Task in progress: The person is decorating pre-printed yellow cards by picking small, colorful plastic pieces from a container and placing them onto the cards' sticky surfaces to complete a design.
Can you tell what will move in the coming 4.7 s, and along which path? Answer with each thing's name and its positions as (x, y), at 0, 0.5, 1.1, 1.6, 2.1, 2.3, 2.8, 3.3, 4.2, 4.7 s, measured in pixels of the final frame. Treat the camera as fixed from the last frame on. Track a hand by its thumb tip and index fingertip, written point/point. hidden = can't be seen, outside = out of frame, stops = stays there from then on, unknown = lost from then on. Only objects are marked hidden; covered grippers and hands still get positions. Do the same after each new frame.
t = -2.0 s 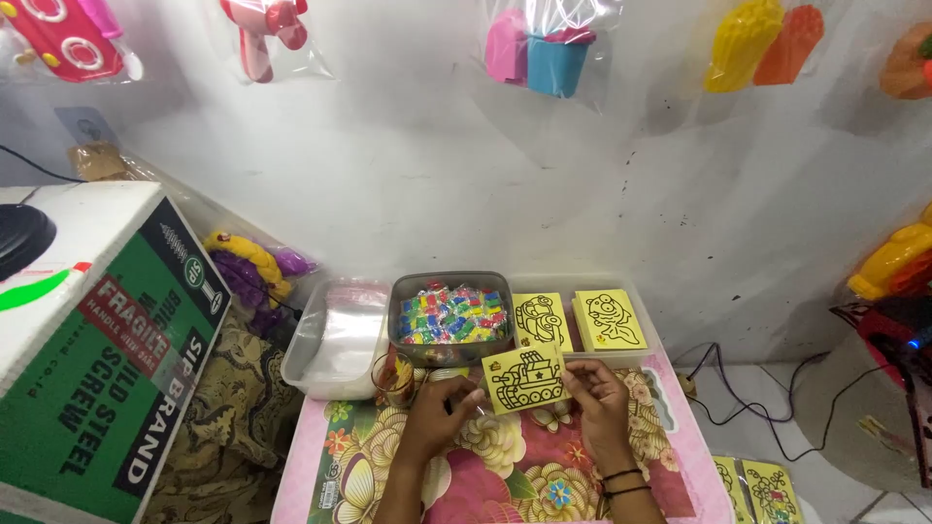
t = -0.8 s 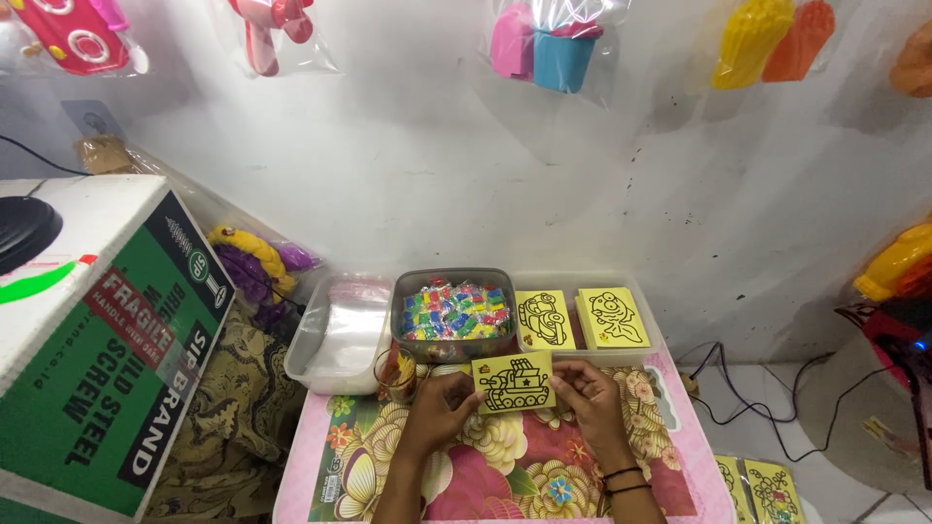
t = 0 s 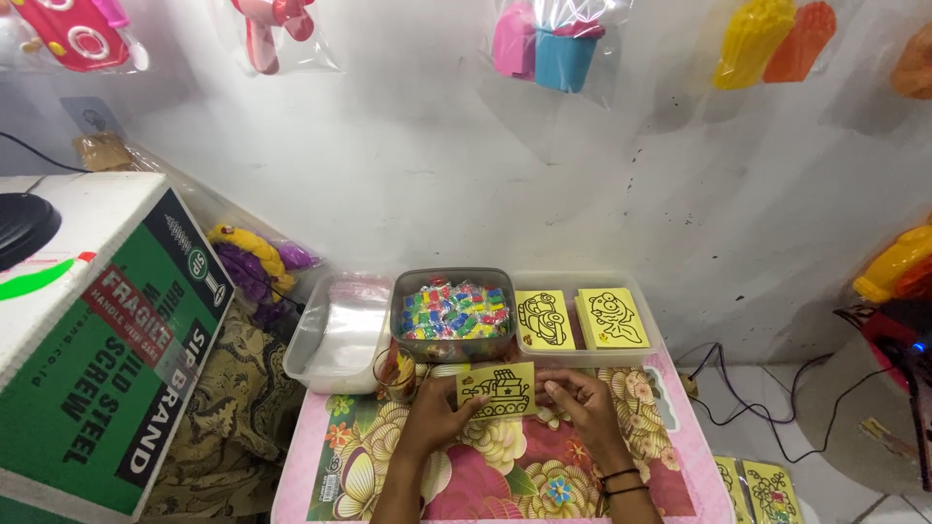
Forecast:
left hand: (490, 397)/(488, 387) (491, 396)/(487, 388) (492, 398)/(486, 394) (492, 396)/(487, 387) (482, 391)/(482, 378) (487, 401)/(482, 383) (493, 417)/(493, 399) stops
right hand: (546, 386)/(536, 378) (543, 390)/(544, 359) (540, 396)/(544, 349) (538, 391)/(542, 352) (554, 384)/(562, 345) (546, 395)/(559, 341) (533, 400)/(545, 349) (542, 390)/(553, 347) (530, 400)/(541, 355) (529, 400)/(539, 354)

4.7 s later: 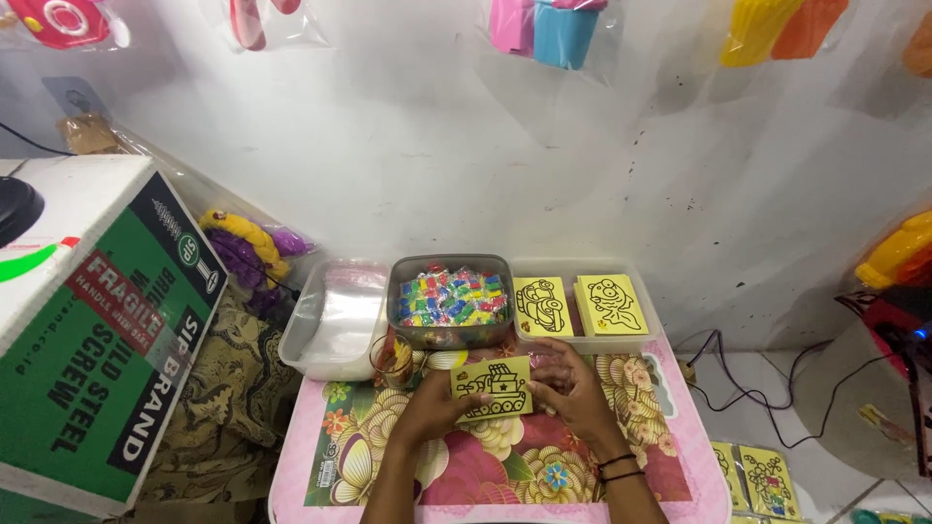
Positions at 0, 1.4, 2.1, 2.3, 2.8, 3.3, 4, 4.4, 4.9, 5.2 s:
yellow card with tank drawing: (491, 389) (471, 366) (497, 366) (499, 369) (490, 366) (492, 380) (497, 381) (503, 369) stops
left hand: (492, 398)/(493, 380) (470, 380)/(466, 363) (499, 394)/(498, 379) (498, 393)/(498, 382) (479, 381)/(480, 384) (478, 385)/(487, 371) (484, 387)/(493, 380) (485, 380)/(484, 353) (484, 384)/(460, 328) (485, 386)/(472, 332)
right hand: (527, 386)/(537, 341) (569, 363)/(558, 354) (526, 386)/(530, 400) (530, 384)/(527, 393) (597, 351)/(573, 343) (554, 367)/(540, 361) (535, 379)/(533, 368) (540, 371)/(541, 360) (543, 371)/(543, 365) (542, 372)/(539, 373)

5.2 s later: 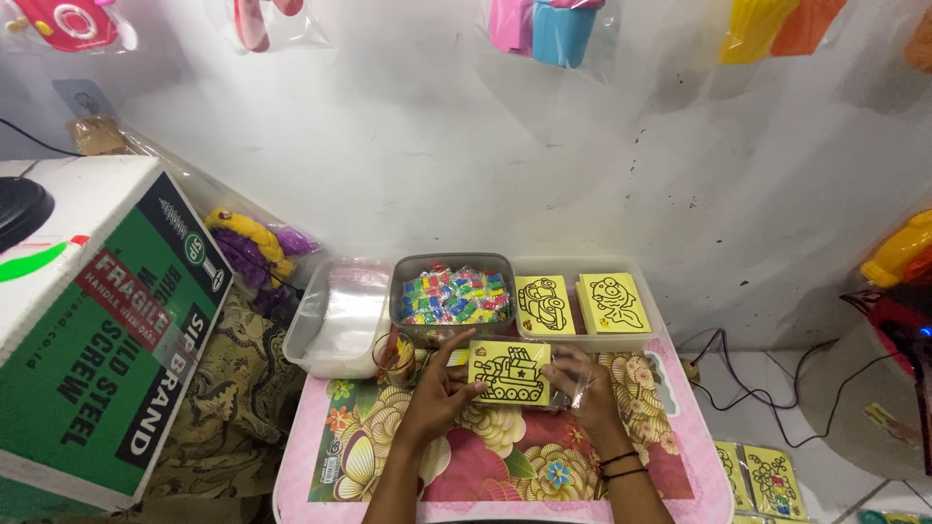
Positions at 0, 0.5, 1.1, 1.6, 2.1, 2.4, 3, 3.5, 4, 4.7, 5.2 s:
yellow card with tank drawing: (510, 373) (505, 372) (504, 372) (502, 371) (499, 369) (499, 368) (498, 372) (498, 381) stops
left hand: (488, 384)/(475, 330) (487, 383)/(474, 332) (487, 384)/(496, 372) (483, 383)/(491, 369) (482, 381)/(481, 338) (482, 380)/(467, 327) (482, 381)/(477, 360) (485, 384)/(492, 388) (481, 376)/(467, 400) (482, 377)/(475, 398) (477, 375)/(490, 379)
right hand: (545, 371)/(542, 371) (541, 373)/(535, 371) (536, 371)/(536, 380) (573, 363)/(571, 371) (569, 352)/(556, 359) (570, 351)/(556, 357) (571, 355)/(555, 360) (567, 357)/(555, 366) (558, 364)/(544, 362) (554, 365)/(540, 366) (557, 363)/(552, 370)

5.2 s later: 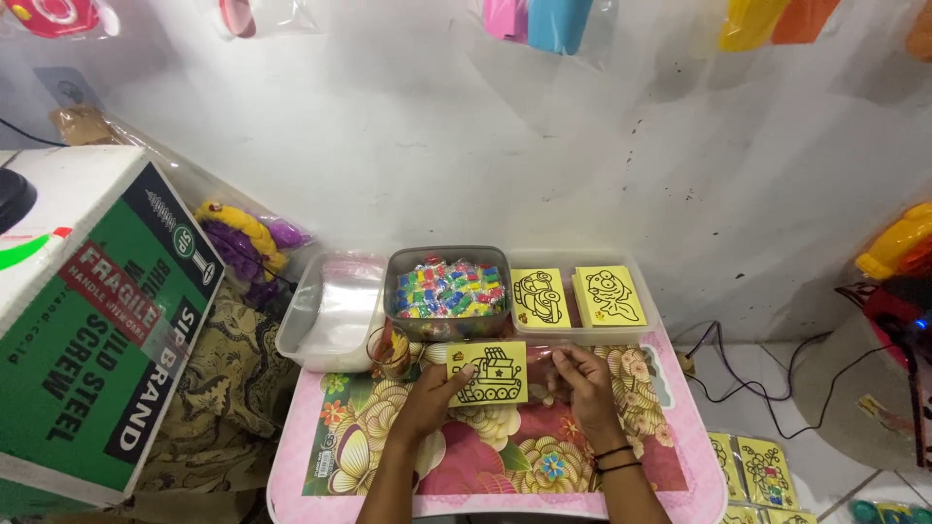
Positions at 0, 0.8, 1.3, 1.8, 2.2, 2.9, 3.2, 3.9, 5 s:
yellow card with tank drawing: (488, 374) (487, 374) (472, 370) (475, 370) (474, 368) (473, 368) (470, 369) (474, 372) (492, 393)
clear plastic sleeve: (510, 373) (509, 372) (496, 366) (497, 368) (498, 367) (497, 364) (495, 367) (495, 370) (514, 394)
strip of small colorful packets: hidden hidden hidden hidden (462, 280) (568, 318) (544, 356) (512, 357) (496, 371)
left hand: (473, 368)/(486, 372) (477, 368)/(487, 375) (461, 362)/(473, 358) (462, 360)/(468, 354) (462, 358)/(470, 354) (463, 359)/(471, 351) (461, 362)/(470, 356) (465, 360)/(475, 363) (488, 381)/(489, 387)
right hand: (553, 356)/(549, 363) (553, 356)/(542, 358) (583, 287)/(570, 303) (451, 299)/(458, 304) (467, 287)/(480, 296) (587, 319)/(580, 310) (564, 355)/(559, 346) (521, 356)/(528, 354) (515, 370)/(534, 393)

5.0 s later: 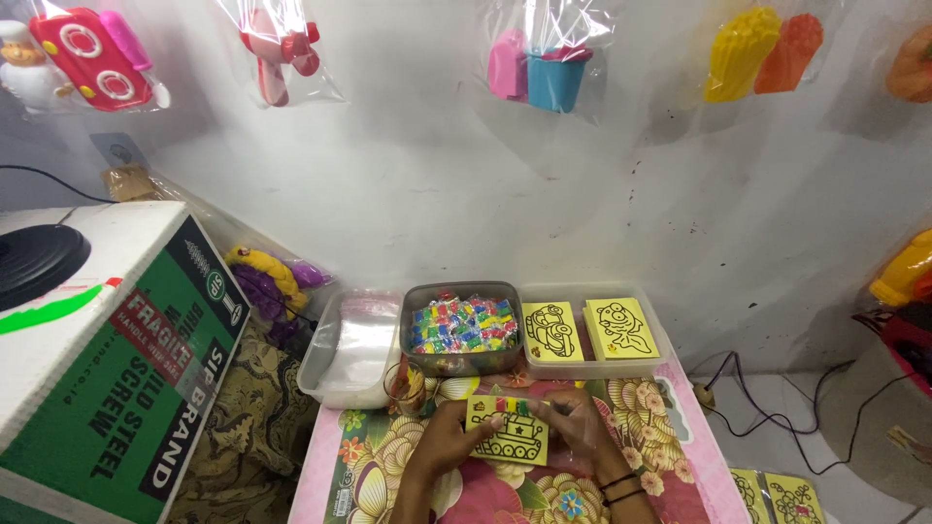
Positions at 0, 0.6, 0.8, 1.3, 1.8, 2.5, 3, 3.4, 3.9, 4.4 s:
strip of small colorful packets: (510, 406) (508, 404) (506, 405) (505, 404) (504, 405) (500, 408) (491, 398) stops
left hand: (503, 416)/(503, 423) (499, 413)/(505, 415) (498, 412)/(506, 411) (503, 419)/(503, 418) (501, 414)/(497, 424) (500, 416)/(506, 418) (490, 405)/(497, 416) stops
right hand: (529, 405)/(549, 428) (524, 408)/(537, 421) (524, 409)/(543, 423) (522, 408)/(535, 419) (520, 410)/(532, 417) (519, 411)/(529, 419) (520, 418)/(514, 410) (525, 410)/(520, 416) (522, 406)/(531, 416) (521, 405)/(530, 419)

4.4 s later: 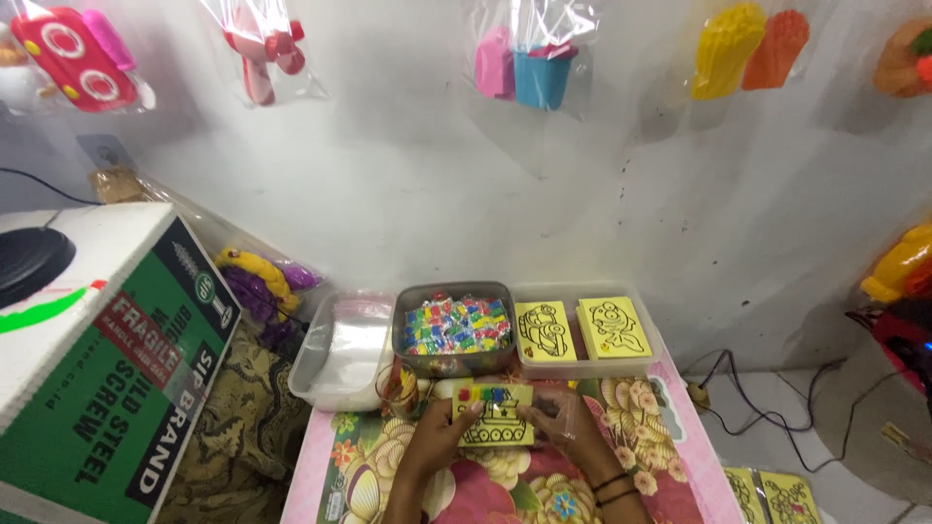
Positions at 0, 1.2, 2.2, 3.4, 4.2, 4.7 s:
left hand: (482, 401)/(478, 424) (475, 398)/(483, 409) (469, 395)/(481, 396) stops
right hand: (514, 406)/(522, 420) (529, 393)/(525, 406) (545, 392)/(529, 395) (532, 396)/(520, 396) (533, 393)/(539, 422) (601, 379)/(617, 366)

